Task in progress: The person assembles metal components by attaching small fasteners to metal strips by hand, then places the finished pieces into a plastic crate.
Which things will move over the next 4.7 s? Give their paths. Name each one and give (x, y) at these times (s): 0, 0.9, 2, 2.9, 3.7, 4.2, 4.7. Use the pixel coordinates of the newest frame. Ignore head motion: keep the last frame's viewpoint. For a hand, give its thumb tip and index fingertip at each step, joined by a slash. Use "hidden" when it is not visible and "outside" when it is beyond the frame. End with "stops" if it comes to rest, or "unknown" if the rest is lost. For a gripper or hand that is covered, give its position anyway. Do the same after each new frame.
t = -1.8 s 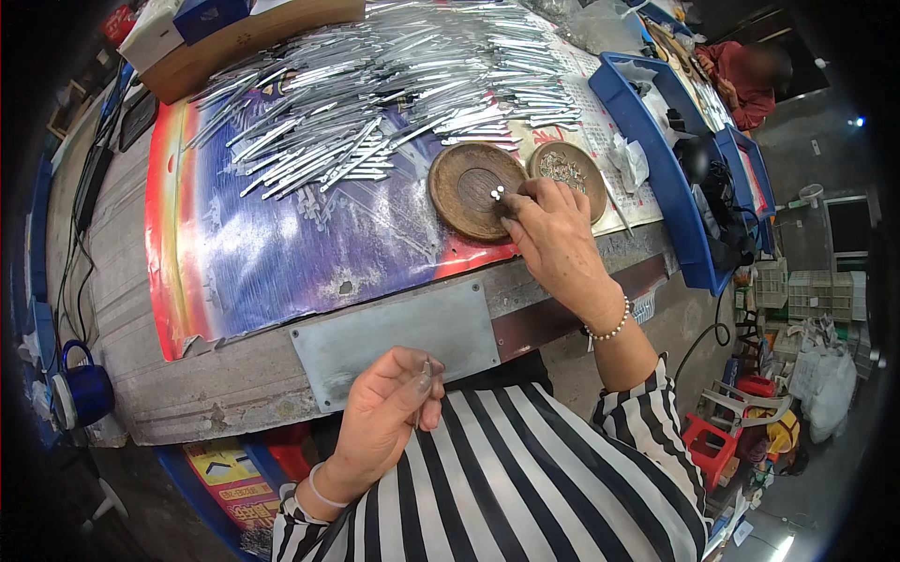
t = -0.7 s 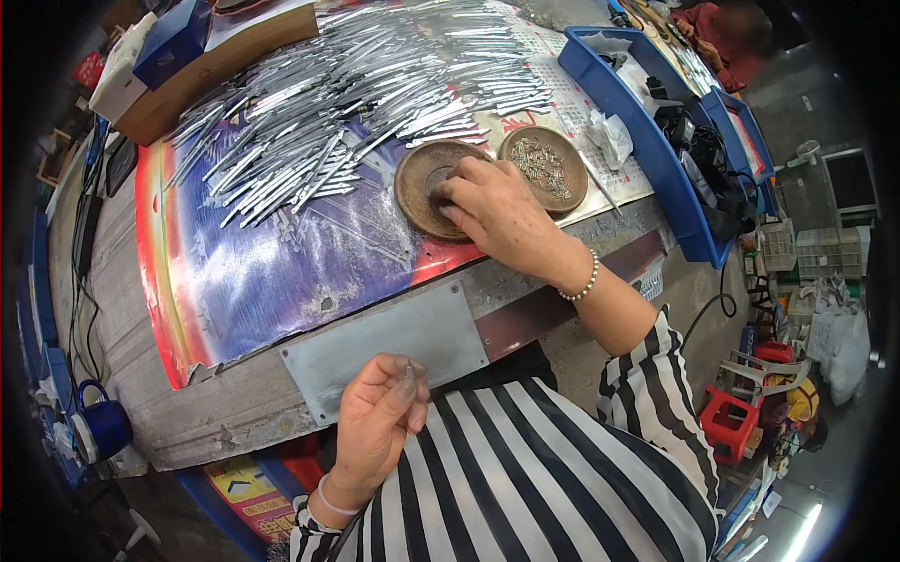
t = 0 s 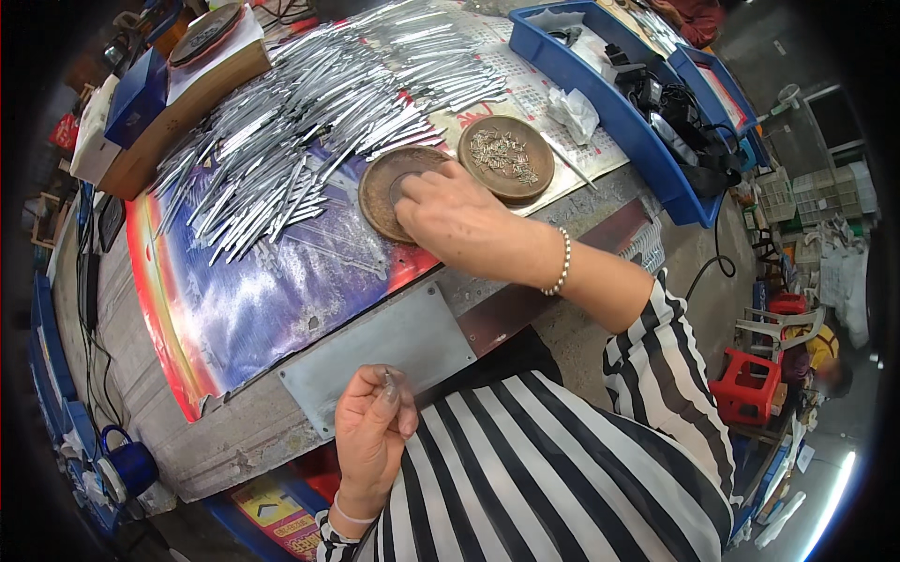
thin silver metal strip: (387, 385) (384, 377) (407, 370) (410, 369) (410, 380) (365, 403) (331, 429)
small round silver fastener: hidden hidden (411, 375) (413, 377) (411, 373) (366, 408) (337, 432)
left hand: (391, 387)/(393, 378) (384, 381)/(385, 370) (405, 382)/(410, 360) (406, 384)/(413, 357) (410, 397)/(409, 374) (378, 430)/(363, 414) (340, 444)/(337, 425)
right hand: (431, 229)/(421, 221) (409, 339)/(405, 332) (427, 377)/(415, 367) (424, 379)/(418, 370) (418, 377)/(416, 357) (361, 418)/(376, 405) outside

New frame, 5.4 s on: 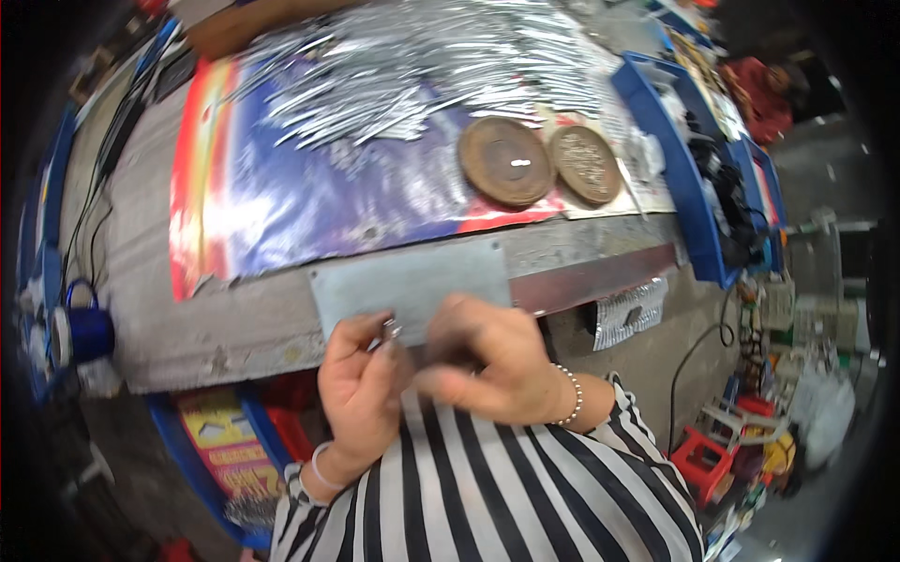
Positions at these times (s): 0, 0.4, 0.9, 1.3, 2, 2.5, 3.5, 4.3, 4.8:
thin silver metal strip: (388, 332) (417, 337) (361, 344) (342, 323) (381, 310) (406, 328) (398, 353) stops
small round silver fastener: (394, 330) (422, 337) (366, 340) (346, 322) (379, 325) (410, 327) (405, 346) hidden hidden
left hand: (391, 348)/(385, 320) (411, 358)/(413, 336) (351, 356)/(355, 350) (321, 336)/(337, 324) (360, 325)/(377, 314) (401, 345)/(401, 326) (398, 377)/(395, 364) (398, 369)/(389, 345) (396, 368)/(389, 354)
right hand: (420, 394)/(425, 344) (427, 291)/(477, 210) (474, 308)/(507, 247) (484, 329)/(498, 306) (475, 348)/(486, 328) (410, 346)/(418, 327) (391, 360)/(408, 342) (393, 354)/(411, 345) (392, 352)/(408, 338)

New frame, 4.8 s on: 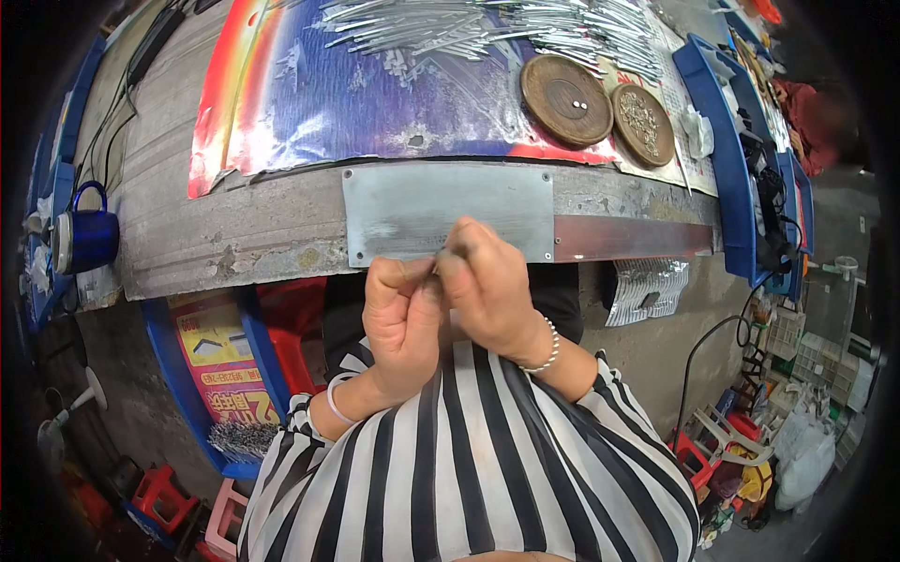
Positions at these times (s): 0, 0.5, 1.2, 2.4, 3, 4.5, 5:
thin silver metal strip: (435, 267) (444, 265) (435, 270) (353, 296) (253, 456) hidden hidden
thin silver metal strip: hidden hidden hidden hidden hidden (234, 89) (426, 261)
left hand: (433, 285)/(429, 266) (431, 291)/(429, 270) (425, 294)/(424, 265) (350, 318)/(338, 296) (254, 455)/(250, 447) (237, 93)/(246, 88) (417, 257)/(429, 251)
right hand: (430, 267)/(453, 254) (436, 265)/(452, 256) (434, 272)/(449, 261) (342, 282)/(358, 269) (306, 344)/(308, 321) (599, 190)/(607, 177) (648, 132)/(659, 134)

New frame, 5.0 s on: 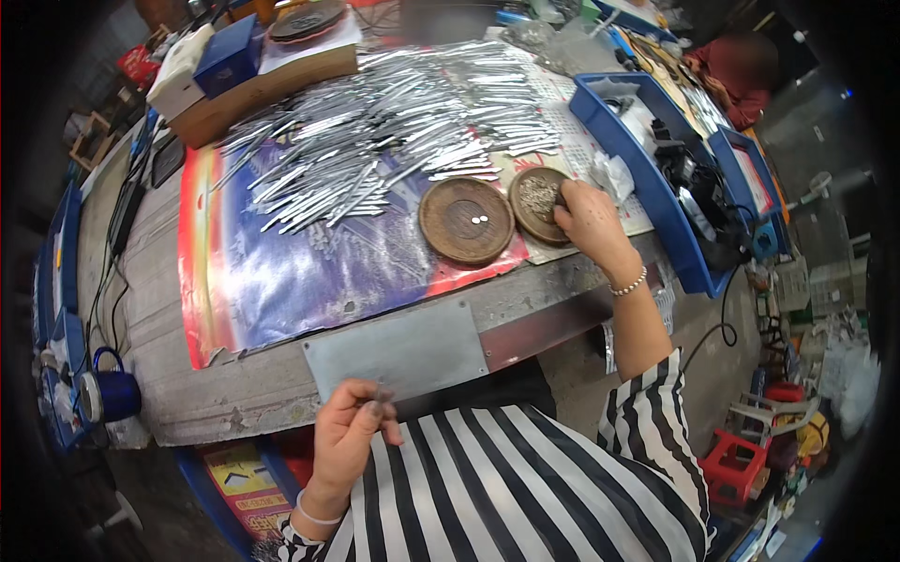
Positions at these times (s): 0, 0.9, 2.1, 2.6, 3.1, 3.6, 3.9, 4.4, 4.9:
thin silver metal strip: (380, 403) (410, 380) (421, 388) (405, 370) (401, 383) (419, 403) (413, 389) (404, 378) (402, 366)
small round silver fastener: (475, 221) (475, 221) (475, 221) (475, 221) (475, 221) (475, 221) (475, 221) (443, 289) (403, 374)
tiny metal pin: hidden hidden (552, 206) (407, 349) (395, 361) hidden hidden hidden hidden
left hand: (371, 402)/(381, 395) (406, 382)/(421, 378) (416, 390)/(427, 388) (395, 372)/(411, 374) (394, 375)/(399, 384) (412, 388)/(428, 386) (406, 388)/(419, 386) (397, 380)/(409, 373) (397, 380)/(406, 357)
right hand: (559, 206)/(570, 202) (557, 203)/(567, 197) (556, 208)/(560, 199) (417, 356)/(421, 340) (404, 364)/(399, 349) (429, 374)/(433, 359) (492, 223)/(494, 214) (486, 228)/(489, 217) (418, 383)/(414, 364)

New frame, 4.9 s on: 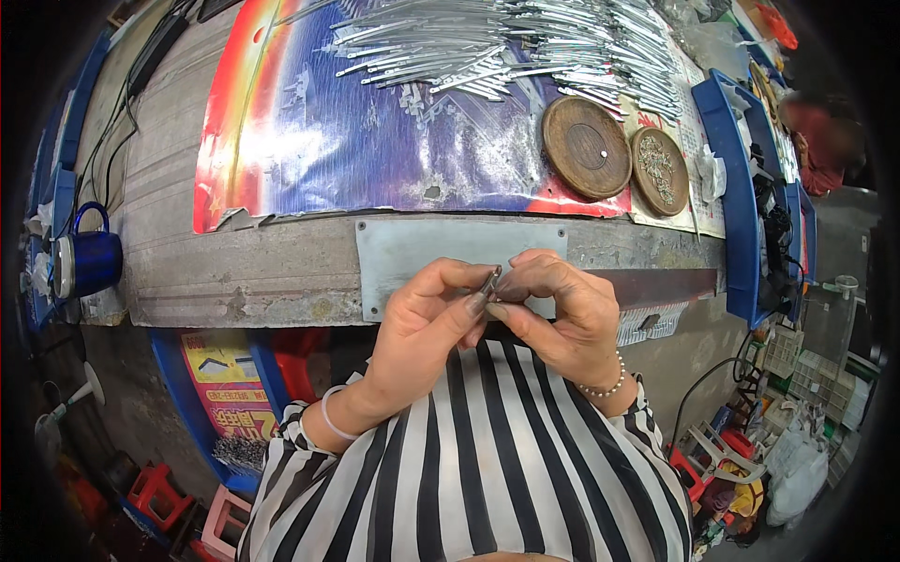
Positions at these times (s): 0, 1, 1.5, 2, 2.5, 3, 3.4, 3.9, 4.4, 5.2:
thin silver metal strip: (488, 285) (495, 297) (496, 319) (470, 311) (423, 314) (386, 275) (411, 277) (463, 279) (426, 274) (479, 323)
small round silver fastener: (494, 296) (501, 292) (500, 319) (473, 312) (430, 311) hidden hidden hidden hidden (484, 317)
left hand: (476, 300)/(491, 275) (479, 333)/(489, 302) (489, 341)/(489, 321) (456, 336)/(461, 321) (405, 332)/(403, 311) (366, 288)/(375, 275) (379, 285)/(399, 275) (425, 287)/(450, 280) (394, 284)/(417, 275) (459, 353)/(467, 322)
right hand: (500, 311)/(509, 288) (475, 310)/(501, 302) (513, 296)/(580, 234) (530, 325)/(574, 263) outside/(295, 525) (374, 459)/(364, 442) (472, 389)/(461, 378) (483, 390)/(466, 375) (478, 387)/(467, 372) (461, 332)/(480, 322)

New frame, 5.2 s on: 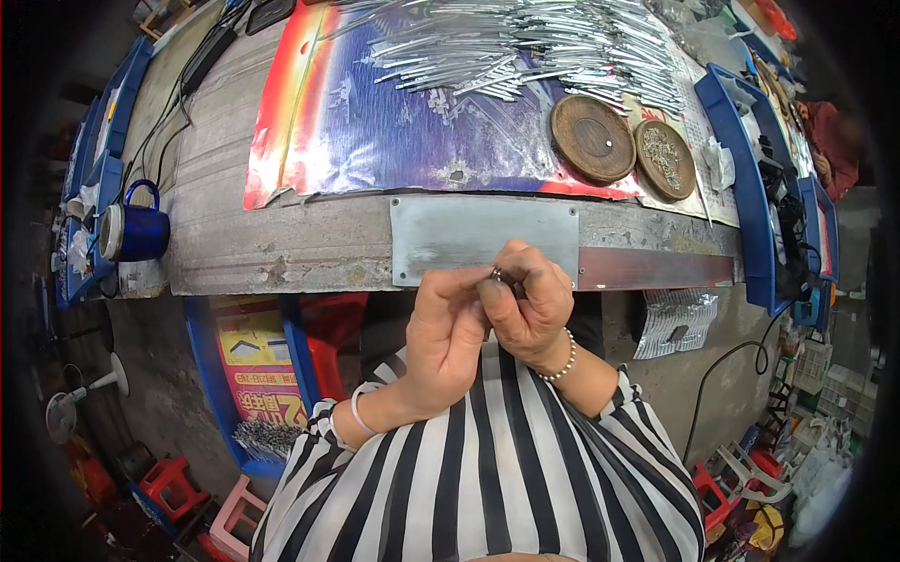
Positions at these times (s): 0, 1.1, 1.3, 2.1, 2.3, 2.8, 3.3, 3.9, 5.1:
thin silver metal strip: (494, 277) (485, 286) (484, 281) (483, 291) (476, 291) (485, 286) (476, 298) (465, 296) (243, 443)
small round silver fastener: (499, 275) (491, 284) (488, 282) (487, 291) (481, 289) (491, 284) (483, 295) (470, 292) hidden
left hand: (476, 306)/(483, 275) (479, 310)/(477, 284) (477, 306)/(471, 273) (470, 311)/(467, 287) (465, 315)/(465, 290) (476, 308)/(475, 280) (464, 316)/(468, 288) (454, 318)/(455, 295) (243, 447)/(237, 440)
right hand: (476, 281)/(494, 277) (480, 296)/(495, 285) (485, 291)/(500, 275) (484, 294)/(500, 281) (477, 297)/(492, 286) (500, 272)/(492, 274) (485, 280)/(488, 281) (460, 299)/(473, 285) (394, 322)/(397, 314)

